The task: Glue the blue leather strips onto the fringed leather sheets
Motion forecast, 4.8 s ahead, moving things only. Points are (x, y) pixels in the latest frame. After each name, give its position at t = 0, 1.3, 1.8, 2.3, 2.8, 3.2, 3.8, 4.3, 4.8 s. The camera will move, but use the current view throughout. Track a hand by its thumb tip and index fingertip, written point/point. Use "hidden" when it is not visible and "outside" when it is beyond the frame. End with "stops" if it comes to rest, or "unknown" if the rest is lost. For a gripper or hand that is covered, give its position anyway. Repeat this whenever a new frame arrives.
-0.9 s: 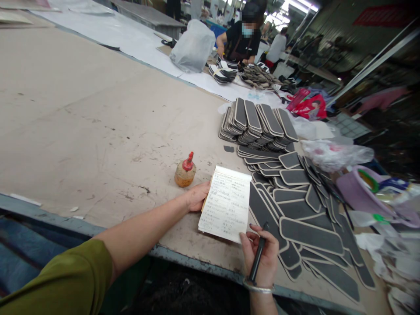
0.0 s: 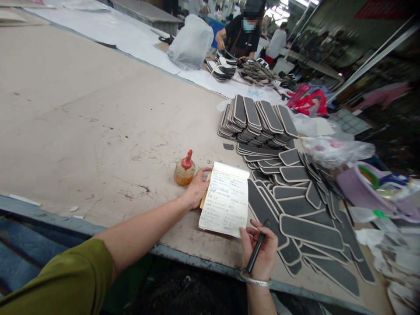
black pen: (257, 248) (251, 248) (250, 248) stops
left hand: (221, 181)/(212, 170) (223, 189)/(224, 187) stops
right hand: (242, 231)/(258, 229) (238, 234)/(250, 230) (236, 235)/(249, 230) (236, 236)/(249, 231) (235, 235)/(248, 230) stops

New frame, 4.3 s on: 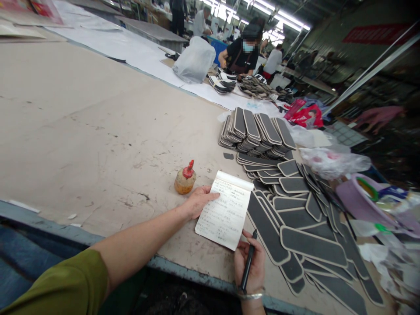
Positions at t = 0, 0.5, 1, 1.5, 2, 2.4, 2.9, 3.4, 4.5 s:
white notepad: (225, 211) (225, 210) (226, 211) (226, 210) (226, 210) (226, 211) (225, 212) (230, 213) (220, 238)
black pen: (249, 261) (249, 260) (252, 263) (249, 261) (249, 261) (249, 261) (251, 263) (255, 259) (265, 257)
right hand: (235, 247)/(247, 241) (235, 247)/(247, 240) (236, 248)/(249, 240) (234, 248)/(247, 238) (234, 247)/(247, 238) (233, 247)/(247, 238) (236, 247)/(248, 238) (242, 242)/(252, 235) (258, 240)/(266, 229)

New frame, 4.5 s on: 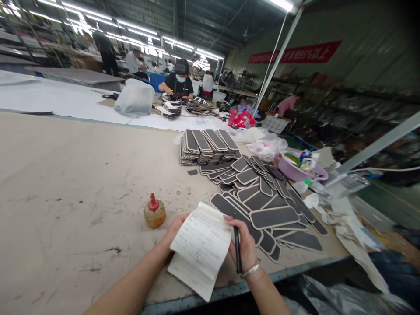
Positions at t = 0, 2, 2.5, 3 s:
white notepad: (200, 249) (232, 234) (247, 236) (258, 237)
black pen: (237, 245) (287, 252) (268, 245) (276, 238)
right hand: (230, 234)/(231, 223) (280, 229)/(274, 220) (271, 253)/(271, 224) (282, 241)/(291, 222)

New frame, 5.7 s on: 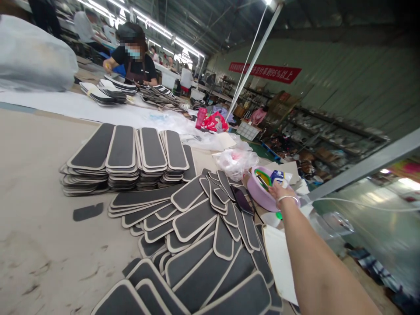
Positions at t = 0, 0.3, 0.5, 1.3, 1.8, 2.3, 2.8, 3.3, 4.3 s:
bunch of dark leather strips with beige edges: (131, 299) (131, 299) (131, 299) (131, 299) (131, 299) outside outside outside outside
right hand: (275, 180)/(275, 181) (273, 202)/(275, 199) (273, 230)/(275, 227) outside outside/(256, 303) outside/(240, 276) outside/(238, 297) outside/(219, 299) outside

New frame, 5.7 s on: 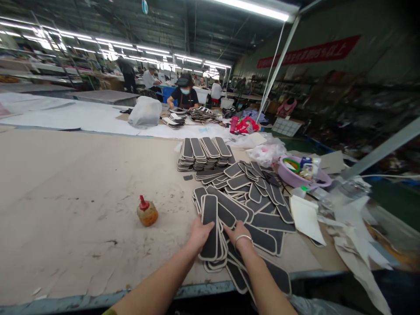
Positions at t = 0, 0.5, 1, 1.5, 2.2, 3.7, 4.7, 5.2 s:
bunch of dark leather strips with beige edges: (211, 228) (206, 226) (205, 232) (202, 227) (202, 219) (176, 241) (175, 244) (180, 253)
right hand: (224, 225)/(231, 224) (264, 264)/(269, 253) (239, 255)/(238, 264) (206, 257)/(210, 247) (206, 250)/(208, 236) (269, 275)/(256, 251) (204, 214)/(205, 213) (202, 243)/(205, 241)

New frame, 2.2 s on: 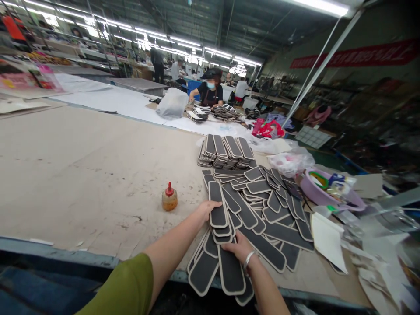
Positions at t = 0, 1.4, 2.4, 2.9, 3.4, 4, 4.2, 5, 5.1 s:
bunch of dark leather strips with beige edges: (219, 215) (195, 230) (193, 232) (198, 242) (193, 236) (212, 235) (217, 231) (223, 207) (225, 203)
left hand: (220, 200)/(221, 203) (201, 227)/(202, 220) (199, 230)/(200, 223) (206, 240)/(205, 228) (197, 235)/(200, 225) (217, 239)/(216, 220) (216, 240)/(222, 223) (224, 217)/(219, 201) (229, 216)/(223, 199)
right hand: (223, 245)/(224, 232) (290, 286)/(275, 259) (222, 211)/(223, 210) (219, 238)/(220, 236) (224, 238)/(227, 232) (213, 232)/(217, 222) (214, 234)/(227, 210) (223, 223)/(230, 206) (225, 220)/(233, 203)

